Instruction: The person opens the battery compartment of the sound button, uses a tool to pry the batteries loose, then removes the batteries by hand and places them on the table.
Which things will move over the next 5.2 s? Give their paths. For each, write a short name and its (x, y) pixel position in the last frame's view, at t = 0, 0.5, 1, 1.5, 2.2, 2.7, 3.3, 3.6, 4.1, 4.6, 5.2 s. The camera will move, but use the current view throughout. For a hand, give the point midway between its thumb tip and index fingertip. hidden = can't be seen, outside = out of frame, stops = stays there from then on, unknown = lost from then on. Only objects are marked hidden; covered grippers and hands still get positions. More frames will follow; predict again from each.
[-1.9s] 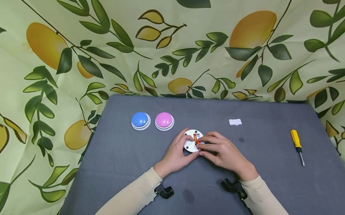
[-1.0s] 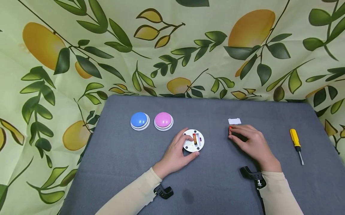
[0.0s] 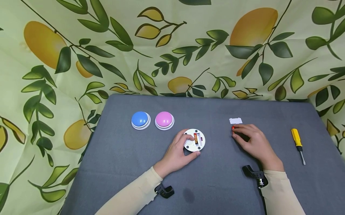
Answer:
red and black battery: (196, 139) (196, 139) (196, 139) (198, 139) (199, 137) (199, 136) (207, 131) (220, 126) (236, 126) (240, 130) (240, 131)
right hand: (236, 134) (228, 132) (204, 141) (201, 145) (200, 142) (201, 141) (209, 135) (224, 129) (239, 128) (243, 133) (243, 133)

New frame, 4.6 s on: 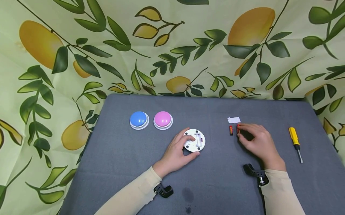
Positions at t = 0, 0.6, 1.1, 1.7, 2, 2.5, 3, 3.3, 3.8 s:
round white sound button: (195, 140) (194, 140) (194, 140) (194, 140) (194, 140) (194, 135) (195, 123) (194, 115) (194, 108)
left hand: (198, 149) (198, 148) (198, 148) (198, 148) (197, 147) (198, 142) (199, 128) (199, 119) (198, 111)
right hand: (241, 132) (241, 132) (239, 130) (203, 147) (202, 147) (203, 142) (203, 129) (202, 119) (201, 111)

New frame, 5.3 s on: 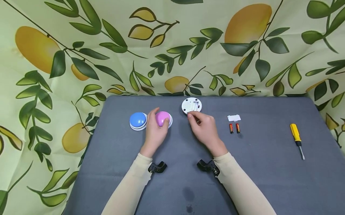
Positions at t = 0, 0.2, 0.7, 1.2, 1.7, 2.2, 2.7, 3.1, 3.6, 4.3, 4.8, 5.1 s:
pink sound button with white base: (163, 119) (164, 119) (167, 121) (172, 126) (183, 133) (193, 143) (193, 143) (193, 143) (194, 143) (193, 140) stops
left hand: (165, 114) (166, 117) (168, 120) (174, 124) (185, 134) (193, 146) (194, 147) (195, 148) (195, 146) (193, 143) (192, 140) (192, 138)
right hand: (190, 115) (177, 122) (174, 121) (177, 125) (190, 133) (198, 144) (199, 145) (198, 145) (197, 146) (200, 146) (203, 142) (204, 138)

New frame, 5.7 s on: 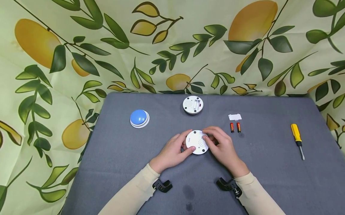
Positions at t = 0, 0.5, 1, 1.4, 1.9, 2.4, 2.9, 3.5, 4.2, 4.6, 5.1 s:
white battery cover: (192, 142) (194, 141) (196, 146) (197, 145) (196, 145) (197, 147) (195, 148) (194, 148) stops
right hand: (205, 136) (203, 137) (198, 143) (198, 144) (197, 144) (196, 146) (199, 149) (198, 150) stops

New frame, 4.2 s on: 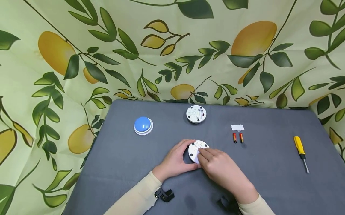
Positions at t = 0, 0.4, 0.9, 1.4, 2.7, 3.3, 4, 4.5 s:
white battery cover: (197, 158) (195, 157) (196, 157) (197, 157) (257, 130) stops
right hand: (202, 159) (201, 158) (200, 158) (202, 159) (265, 131) (262, 131) (217, 140) (260, 134)

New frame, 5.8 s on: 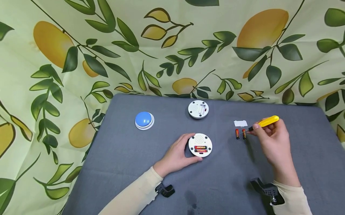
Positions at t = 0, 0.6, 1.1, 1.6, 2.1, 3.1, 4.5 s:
yellow-handled screwdriver: (260, 124) (219, 139) (220, 139) (225, 137) (227, 136) (229, 137) (220, 139)
right hand: (261, 124) (219, 140) (220, 140) (226, 136) (229, 134) (231, 134) (221, 139)

